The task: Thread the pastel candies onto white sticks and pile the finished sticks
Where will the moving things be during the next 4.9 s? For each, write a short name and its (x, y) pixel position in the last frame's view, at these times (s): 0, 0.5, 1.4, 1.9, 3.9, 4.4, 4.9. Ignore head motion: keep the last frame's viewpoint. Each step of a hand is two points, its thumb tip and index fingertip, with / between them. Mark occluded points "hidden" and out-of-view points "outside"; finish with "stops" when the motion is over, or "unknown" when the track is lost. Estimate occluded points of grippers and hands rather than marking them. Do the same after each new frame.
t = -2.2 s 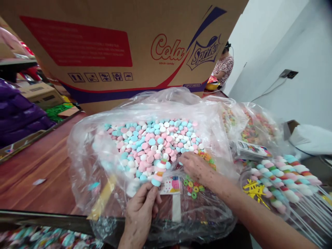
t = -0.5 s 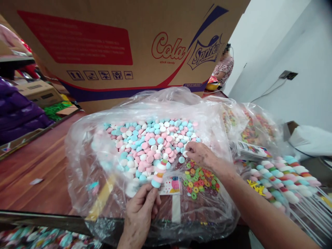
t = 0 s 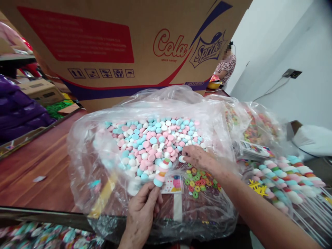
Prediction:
pastel candy stick: (162, 171) (166, 176) (175, 174) (177, 173) (210, 155) (303, 159) hidden
small white candy: (182, 158) (181, 160) (185, 159) (184, 156) (212, 137) hidden hidden
left hand: (160, 187)/(161, 196) (163, 190)/(164, 195) (169, 190)/(171, 199) (171, 191)/(172, 200) unknown
right hand: (186, 158)/(185, 160) (183, 161)/(180, 159) (188, 164)/(182, 156) (188, 164)/(182, 157) (211, 165)/(204, 153) (317, 163)/(309, 161) (240, 183)/(233, 171)

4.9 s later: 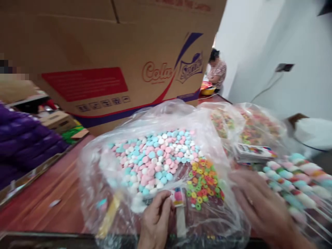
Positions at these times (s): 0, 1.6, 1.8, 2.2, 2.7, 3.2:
pile of colorful ring candies: (203, 181) (203, 181) (203, 181) (203, 181) (205, 170) (202, 175)
right hand: (238, 190)/(229, 178) (206, 215)/(200, 211) (207, 216)/(199, 212) (208, 219)/(199, 211) (194, 193)/(189, 189) (208, 172)/(200, 165)

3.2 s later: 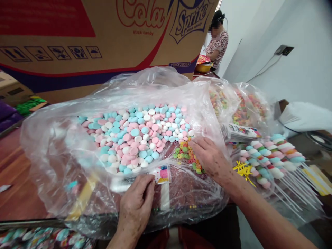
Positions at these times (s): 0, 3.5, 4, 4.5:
right hand: (195, 152)/(187, 145) (288, 110)/(293, 107) unknown

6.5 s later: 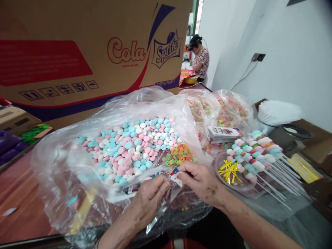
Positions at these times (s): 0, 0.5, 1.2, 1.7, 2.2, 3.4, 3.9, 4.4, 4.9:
printed clear candy wrapper: (173, 181) (173, 177) (174, 180) (168, 179) (163, 179) (170, 180) (172, 183) (168, 183) (169, 184)
pastel candy stick with white end: hidden hidden hidden (263, 155) (258, 158) (196, 174) (195, 173) (196, 166) (195, 169)
left hand: (169, 182)/(168, 195) (170, 181)/(168, 196) (170, 181)/(175, 184) unknown
right hand: (178, 173)/(182, 181) (177, 181)/(177, 176) (177, 184)/(179, 178) (283, 168)/(276, 164) (285, 173)/(276, 168) (236, 175)/(222, 171) (229, 173)/(218, 169) (231, 167)/(221, 164) (230, 168)/(219, 165)

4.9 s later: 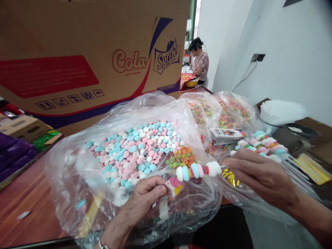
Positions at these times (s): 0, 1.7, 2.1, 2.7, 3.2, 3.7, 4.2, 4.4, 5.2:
printed clear candy wrapper: (173, 187) (177, 188) (176, 188) (174, 194) (171, 219) (175, 199) (177, 202) (180, 214) (171, 221)
pastel candy stick with white end: (198, 171) (195, 177) (195, 178) (190, 184) (188, 193) (187, 191) (181, 198) (184, 206) (176, 210)
left hand: (167, 188)/(170, 195) (171, 187)/(170, 196) (170, 187)/(168, 196) (169, 189)/(168, 197) (188, 207)/(186, 205) (186, 207)/(186, 200) (190, 213)/(187, 204) (195, 228)/(191, 213) outside/(179, 232)
right hand: (232, 169)/(222, 167) (224, 171)/(217, 172) (222, 169)/(218, 174) (213, 174)/(214, 182) (212, 175)/(207, 178) (212, 179)/(206, 182) (199, 182)/(207, 189) (199, 183)/(207, 188) (193, 187)/(198, 192)

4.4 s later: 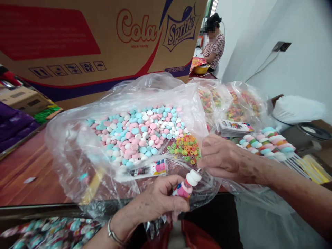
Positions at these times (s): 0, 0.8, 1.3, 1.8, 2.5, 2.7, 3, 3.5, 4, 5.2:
printed clear candy wrapper: (179, 195) (170, 201) (172, 195) (171, 207) (172, 195) (174, 194) (178, 192) (168, 197) (171, 181) (161, 203)
pastel candy stick with white end: (184, 189) (176, 192) (175, 190) (176, 199) (176, 191) (176, 193) (178, 192) (168, 196) (171, 181) (162, 201)
left hand: (194, 209)/(189, 195) (176, 228)/(176, 210) (183, 218)/(181, 197) (174, 246)/(179, 222) (187, 216)/(184, 195) (189, 215)/(182, 197) (194, 211)/(184, 194) (177, 167)/(183, 187) (174, 160)/(174, 176) (179, 180)/(179, 193)
right hand: (202, 169)/(209, 175) (196, 173)/(199, 178) (193, 173)/(200, 179) (194, 174)/(190, 175) (195, 172)/(197, 179) (193, 177)/(199, 184) (186, 185)/(193, 189) (185, 159)/(176, 142) (172, 175)/(175, 155) (181, 170)/(177, 177)

